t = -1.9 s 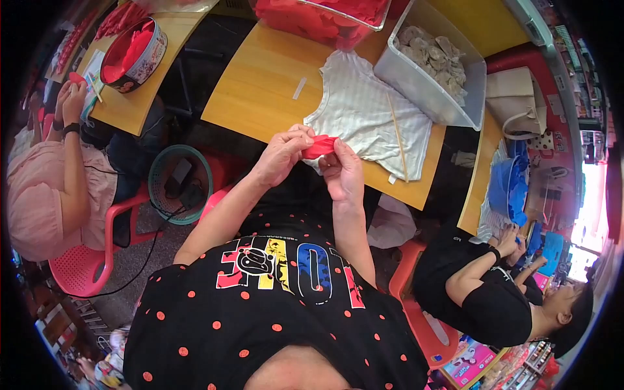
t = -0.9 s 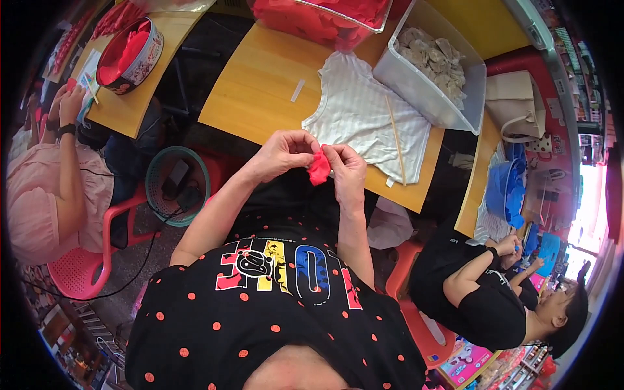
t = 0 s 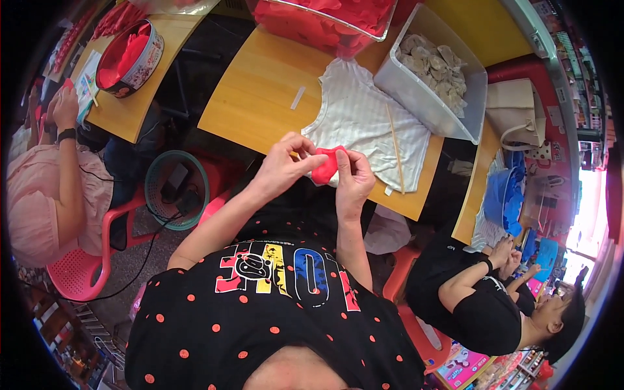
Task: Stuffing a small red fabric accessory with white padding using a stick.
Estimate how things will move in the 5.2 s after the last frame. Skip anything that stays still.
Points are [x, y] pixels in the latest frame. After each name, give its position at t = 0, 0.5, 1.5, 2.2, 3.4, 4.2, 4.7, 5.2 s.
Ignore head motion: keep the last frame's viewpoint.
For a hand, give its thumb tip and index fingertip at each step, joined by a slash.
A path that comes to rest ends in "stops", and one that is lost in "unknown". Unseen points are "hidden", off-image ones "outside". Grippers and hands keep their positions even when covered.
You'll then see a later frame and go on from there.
small red fabric pouch: [326, 165] [324, 168] [323, 168] [316, 155] [311, 153] [308, 148] [315, 156] [311, 159]
left hand: [320, 158]/[313, 157] [315, 152]/[321, 159] [318, 176]/[326, 170] [320, 182]/[323, 173] [312, 174]/[314, 170] [314, 169]/[317, 165] [310, 168]/[318, 168] [308, 163]/[311, 170]
right hand: [340, 153]/[340, 153] [343, 157]/[344, 158] [335, 148]/[332, 147] [331, 150]/[325, 151] [327, 146]/[319, 149] [327, 159]/[322, 160] [323, 156]/[320, 165] [316, 152]/[312, 159]

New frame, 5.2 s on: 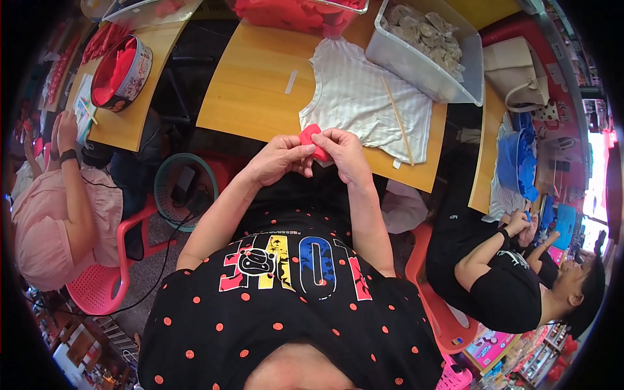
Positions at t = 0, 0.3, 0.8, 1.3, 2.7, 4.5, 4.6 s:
small red fabric pouch: [313, 140] [312, 141] [310, 145] [308, 147] [307, 129] [300, 137] [301, 136]
left hand: [310, 144]/[315, 152] [305, 139]/[309, 148] [309, 154]/[315, 159] [302, 155]/[307, 162] [300, 129]/[312, 138] [293, 120]/[308, 114] [292, 118]/[306, 113]
right hand: [317, 133]/[314, 140] [319, 128]/[317, 137] [314, 132]/[312, 140] [314, 130]/[312, 137] [339, 133]/[325, 140] [318, 145]/[308, 146] [319, 145]/[310, 147]

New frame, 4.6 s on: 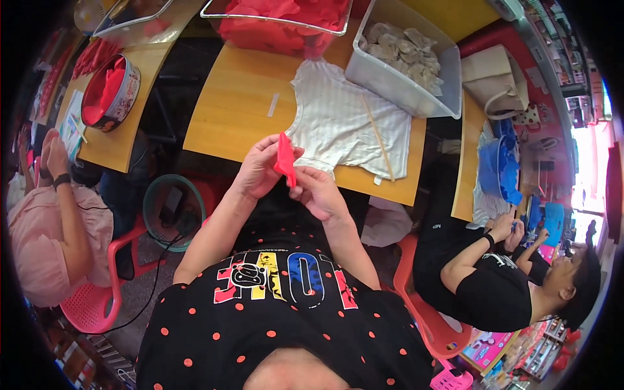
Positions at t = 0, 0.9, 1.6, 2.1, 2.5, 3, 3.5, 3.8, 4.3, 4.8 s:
small red fabric pouch: [285, 159] [279, 135] [286, 148] [288, 146] [286, 143] [281, 141] [272, 147] [275, 145] [271, 143] [270, 141]
thin wooden stick: [379, 136] [317, 154] [309, 170] [311, 166] [304, 164] [295, 164] [290, 166] [290, 164] [287, 165] [285, 164]
left hand: [276, 142]/[289, 136] [271, 122]/[273, 117] [293, 143]/[289, 130] [287, 136]/[294, 130] [275, 128]/[288, 130] [267, 126]/[278, 122] [264, 125]/[276, 126] [267, 126]/[276, 126] [258, 124]/[269, 126] [256, 117]/[271, 118]
right hand: [303, 167]/[294, 168] [345, 186]/[343, 178] [326, 184]/[323, 178] [324, 183]/[319, 176] [315, 181]/[310, 175] [307, 180]/[299, 174] [300, 178]/[292, 176] [300, 178]/[290, 177] [298, 178]/[288, 178] [294, 182]/[284, 182]

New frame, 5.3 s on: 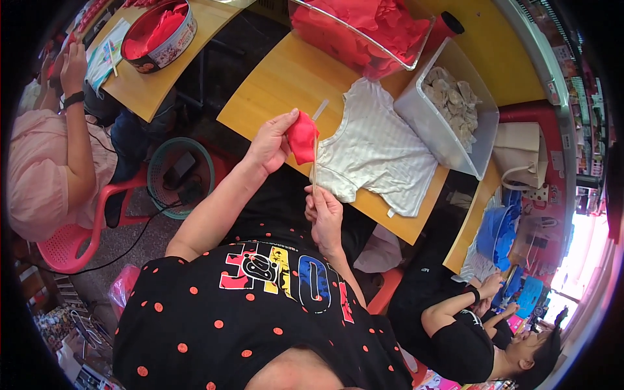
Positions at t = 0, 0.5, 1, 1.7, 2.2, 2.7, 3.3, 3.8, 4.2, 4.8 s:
small red fabric pouch: [302, 136] [307, 143] [306, 148] [295, 150] [316, 147] [308, 138] [311, 139] [307, 138] [307, 141] [301, 145]
thin wooden stick: [315, 168] [319, 169] [323, 171] [314, 174] [329, 170] [322, 167] [325, 168] [317, 169] stops
left hand: [293, 112]/[305, 118] [301, 122]/[318, 132] [305, 140]/[313, 141] [303, 132]/[313, 130] [307, 176]/[315, 171] [293, 128]/[302, 116] [304, 147]/[310, 135] [299, 124]/[306, 123] [301, 122]/[306, 125] [293, 119]/[300, 122]

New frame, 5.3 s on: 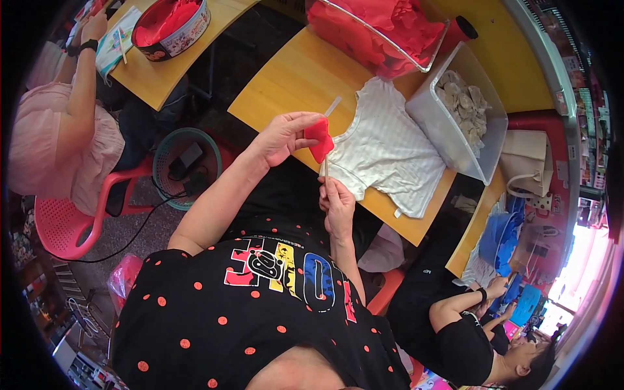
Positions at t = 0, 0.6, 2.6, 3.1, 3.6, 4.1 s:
small red fabric pouch: [319, 139] [313, 141] [344, 155] [328, 155] [307, 142] [308, 141]
thin wooden stick: [326, 169] [320, 168] [401, 159] stops
left hand: [313, 116]/[320, 117] [312, 121]/[317, 121] [324, 153]/[332, 139] [322, 127]/[329, 128] [299, 118]/[309, 118] [301, 121]/[309, 123]
right hand: [330, 182]/[320, 178] [324, 182]/[313, 180] [351, 162]/[351, 151] [335, 166]/[339, 156] [438, 129]/[439, 121] [474, 96]/[475, 95]

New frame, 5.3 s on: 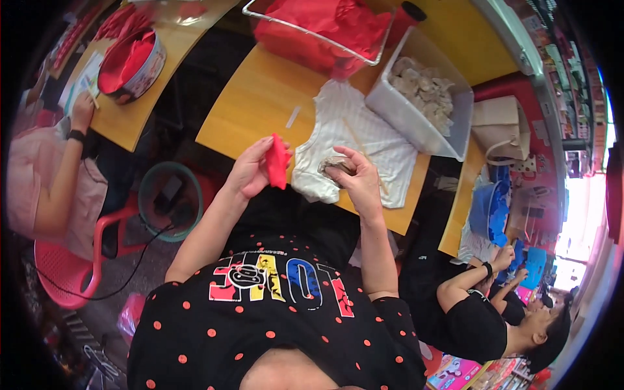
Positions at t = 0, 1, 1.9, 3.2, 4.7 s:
small red fabric pouch: [278, 162] [287, 169] [288, 167] [305, 172] [298, 175]
off-white padding piece: [337, 166] [316, 171] [311, 179] [312, 187] [313, 190]
left hand: [267, 138]/[278, 139] [280, 145]/[289, 147] [293, 154]/[292, 150] [305, 178]/[303, 174] [305, 176]/[303, 166]
right hand: [330, 166]/[333, 152] [312, 170]/[318, 163] [307, 175]/[311, 171] [311, 180]/[311, 175] [309, 181]/[315, 176]

